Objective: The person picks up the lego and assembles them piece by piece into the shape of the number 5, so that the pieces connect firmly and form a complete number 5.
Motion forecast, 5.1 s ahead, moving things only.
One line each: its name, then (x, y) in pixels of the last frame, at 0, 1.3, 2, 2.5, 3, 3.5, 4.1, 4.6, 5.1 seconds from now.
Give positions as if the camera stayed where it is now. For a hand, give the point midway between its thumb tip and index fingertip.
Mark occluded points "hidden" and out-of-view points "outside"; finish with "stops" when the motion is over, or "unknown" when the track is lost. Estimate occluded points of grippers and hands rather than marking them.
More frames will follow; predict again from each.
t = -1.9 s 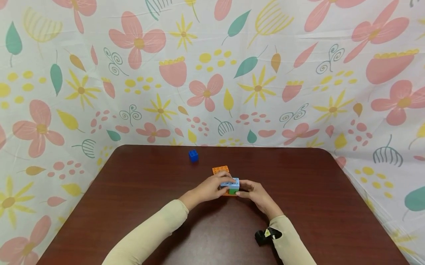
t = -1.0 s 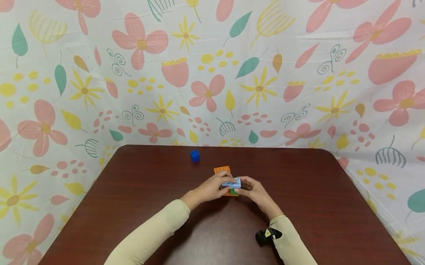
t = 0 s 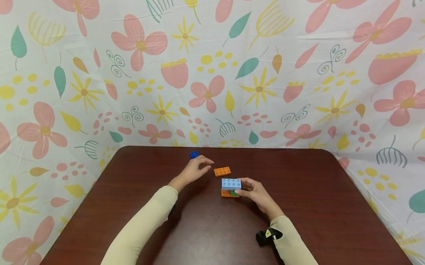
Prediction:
dark blue square lego brick: (194, 155) (195, 157) (194, 160) (195, 161) (199, 163) (204, 165) (209, 166) (215, 170) (221, 174)
left hand: (219, 165) (203, 156) (203, 158) (204, 159) (207, 161) (211, 163) (216, 166) (222, 168) (228, 174)

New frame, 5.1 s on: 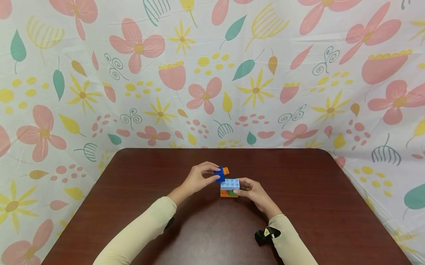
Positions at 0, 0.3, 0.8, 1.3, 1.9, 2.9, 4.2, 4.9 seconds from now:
left hand: (227, 174) (231, 177) stops

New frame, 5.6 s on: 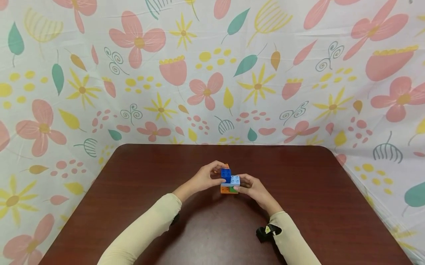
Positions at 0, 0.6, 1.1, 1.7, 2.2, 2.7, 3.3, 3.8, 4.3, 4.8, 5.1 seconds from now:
right hand: (240, 183) (241, 184) (248, 177) (243, 161) (235, 163) (232, 165) (232, 167) (233, 167) (235, 165) (237, 162) (238, 162)

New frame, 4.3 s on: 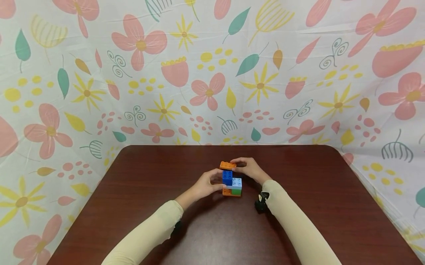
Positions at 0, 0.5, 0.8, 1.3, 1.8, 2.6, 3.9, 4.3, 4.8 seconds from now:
flat orange lego plate: (228, 166) (231, 161) (230, 162) (233, 165) (234, 163) (236, 163) (234, 172) stops
right hand: (238, 165) (240, 162) (241, 162) (243, 165) (245, 165) (245, 164) (243, 174) (241, 177) (238, 177)

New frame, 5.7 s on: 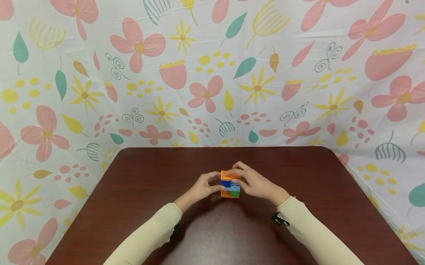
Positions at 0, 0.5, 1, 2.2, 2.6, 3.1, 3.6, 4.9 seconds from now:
dark blue square lego brick: (226, 183) (226, 183) (226, 183) (226, 183) (226, 183) (226, 183) (226, 183) (223, 168)
flat orange lego plate: (230, 175) (230, 175) (230, 176) (231, 176) (231, 176) (231, 176) (231, 176) (226, 161)
left hand: (232, 181) (232, 182) (232, 182) (231, 175) (231, 173) (233, 175) (232, 175) (226, 162)
right hand: (236, 179) (236, 179) (236, 177) (251, 174) (246, 181) (243, 187) (245, 188) (242, 179)

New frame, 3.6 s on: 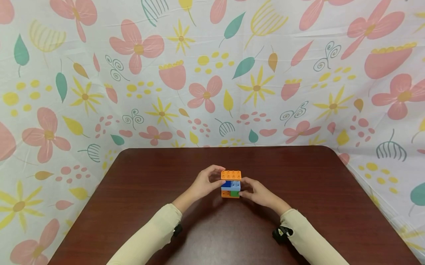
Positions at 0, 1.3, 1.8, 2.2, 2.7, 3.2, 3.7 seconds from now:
dark blue square lego brick: (226, 183) (222, 168) stops
flat orange lego plate: (231, 175) (226, 161) (228, 161) (227, 161) (227, 161) (227, 162) (226, 165)
left hand: (232, 175) (226, 162) (229, 163) (228, 162) (228, 162) (228, 164) (227, 167)
right hand: (245, 188) (242, 179) stops

